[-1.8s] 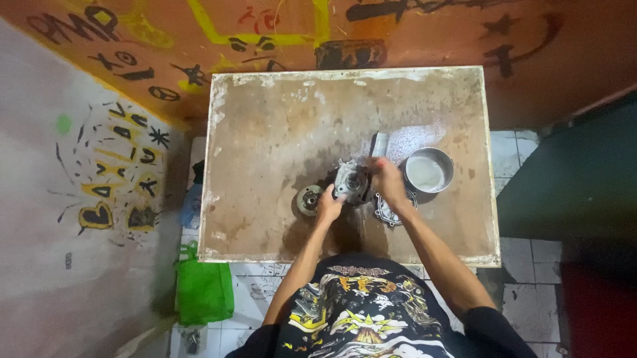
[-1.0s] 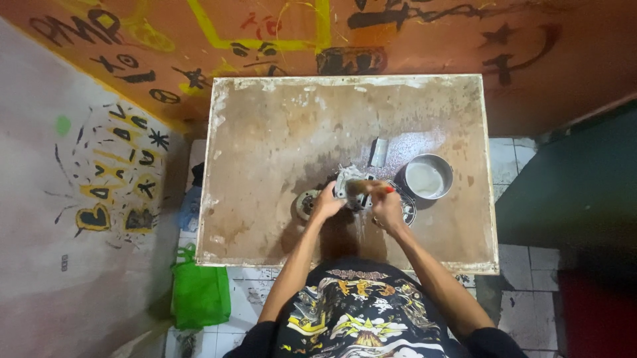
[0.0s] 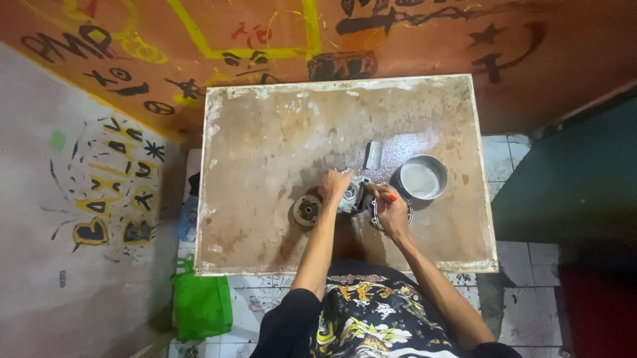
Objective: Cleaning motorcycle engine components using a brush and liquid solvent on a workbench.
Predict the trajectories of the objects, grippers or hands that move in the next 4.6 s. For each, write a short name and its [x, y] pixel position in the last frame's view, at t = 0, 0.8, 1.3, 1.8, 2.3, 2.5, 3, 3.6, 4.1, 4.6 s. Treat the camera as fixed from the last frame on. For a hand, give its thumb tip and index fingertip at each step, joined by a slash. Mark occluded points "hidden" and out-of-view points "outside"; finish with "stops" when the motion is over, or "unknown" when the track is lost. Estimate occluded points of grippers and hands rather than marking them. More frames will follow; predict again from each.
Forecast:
finned metal cylinder head: [348, 193] [346, 187] [344, 183] [340, 187] [338, 186] [341, 187] [338, 184] [340, 187] [341, 192] [344, 192]
red-tipped paintbrush: [379, 192] [384, 191] [383, 193] [382, 193] [403, 185] [404, 191] [383, 186] [381, 189] [427, 177] [432, 182]
left hand: [353, 171]/[341, 179] [354, 176]/[338, 171] [348, 185]/[338, 173] [345, 190]/[334, 178] [342, 189]/[318, 177] [346, 191]/[329, 184] [341, 187]/[322, 188] [346, 194]/[324, 186] [347, 198]/[330, 190] [349, 203]/[323, 190]
right hand: [376, 192]/[374, 188] [381, 190]/[381, 188] [381, 190]/[383, 188] [380, 191]/[381, 188] [403, 182]/[403, 179] [403, 186]/[404, 186] [383, 182]/[380, 183] [381, 187]/[380, 187] [426, 171]/[428, 170] [429, 178]/[431, 180]

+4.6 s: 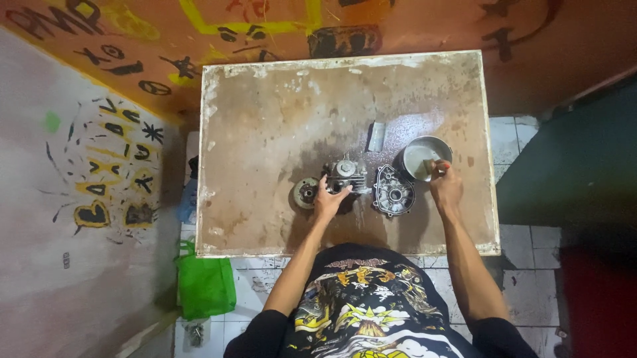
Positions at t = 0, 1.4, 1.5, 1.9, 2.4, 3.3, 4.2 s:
red-tipped paintbrush: [436, 166] [422, 170] [395, 166] [375, 164] [381, 155] [377, 154] [367, 159]
right hand: [433, 162]/[436, 164] [427, 167]/[423, 166] [403, 166]/[399, 168] [378, 174]/[370, 164] [382, 153]/[378, 153] [377, 154]/[377, 156] [372, 163]/[364, 166]

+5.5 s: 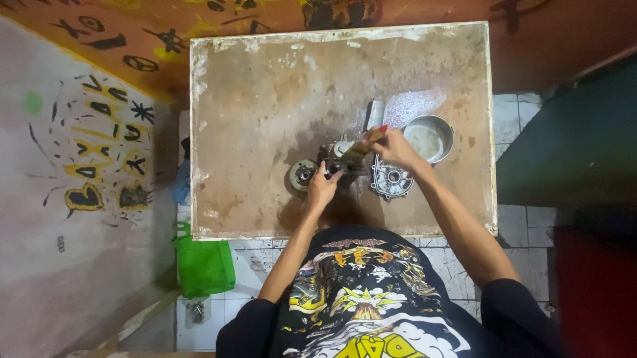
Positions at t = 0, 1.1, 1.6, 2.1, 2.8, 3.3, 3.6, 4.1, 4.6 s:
red-tipped paintbrush: [365, 143] [367, 139] [352, 137] [333, 137] [324, 160] [337, 164] [368, 134] [376, 145] [370, 141]
left hand: [342, 172]/[322, 160] [342, 171]/[322, 161] [342, 172]/[325, 158] [344, 170]/[332, 171] [344, 172]/[336, 171] [344, 173]/[335, 167] [344, 173]/[324, 162] stops
right hand: [369, 144]/[365, 144] [370, 138]/[369, 139] [351, 134]/[347, 128] [332, 136]/[328, 127] [322, 166]/[321, 158] [342, 174]/[336, 166] [366, 138]/[359, 128] [372, 149]/[371, 147] [374, 143]/[371, 140]

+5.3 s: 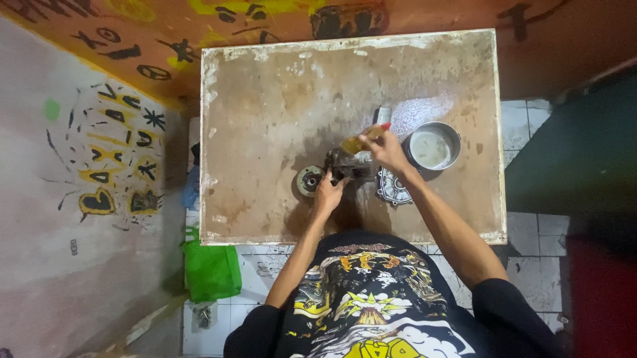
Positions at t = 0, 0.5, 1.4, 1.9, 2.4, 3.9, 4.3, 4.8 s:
red-tipped paintbrush: [365, 138] [374, 138] [371, 149] [379, 142] [382, 140] [376, 171] [382, 165] [384, 160]
right hand: [362, 138]/[361, 138] [372, 137]/[372, 137] [374, 162]/[367, 152] [375, 143]/[371, 139] [379, 142]/[375, 134] [373, 167]/[374, 168] [385, 159]/[382, 160] [386, 156]/[386, 156]

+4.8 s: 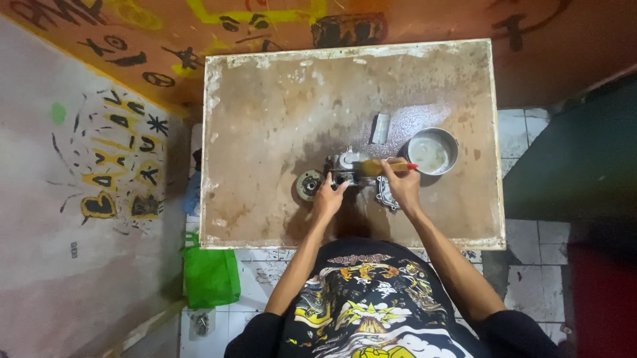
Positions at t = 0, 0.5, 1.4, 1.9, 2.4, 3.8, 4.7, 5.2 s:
red-tipped paintbrush: [384, 167] [401, 157] [404, 162] [395, 167] [384, 176] [404, 164] [398, 157] [385, 171]
right hand: [386, 163]/[387, 163] [398, 156]/[398, 155] [402, 159]/[404, 157] [392, 163]/[391, 165] [380, 173]/[382, 176] [400, 158]/[401, 164] [392, 156]/[390, 157] [388, 171]/[382, 174]

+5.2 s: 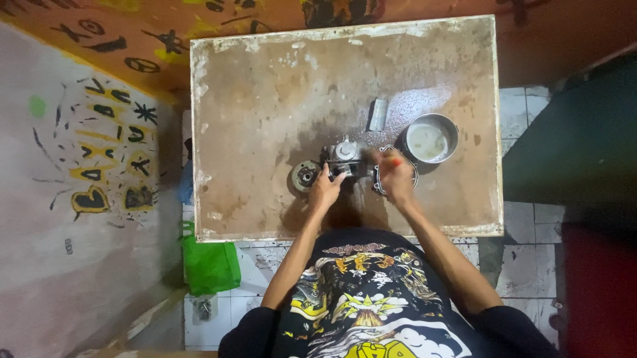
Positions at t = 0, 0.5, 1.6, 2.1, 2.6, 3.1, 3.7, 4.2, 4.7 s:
red-tipped paintbrush: [381, 158] [358, 172] [373, 159] [386, 150] [384, 153] [393, 148] [365, 162] [366, 162] [356, 151]
right hand: [384, 159]/[378, 161] [357, 170]/[356, 177] [371, 155]/[370, 159] [381, 148]/[379, 145] [379, 149]/[378, 147] [388, 144]/[388, 145] [369, 170]/[361, 161] [365, 166]/[360, 160] [361, 149]/[351, 152]

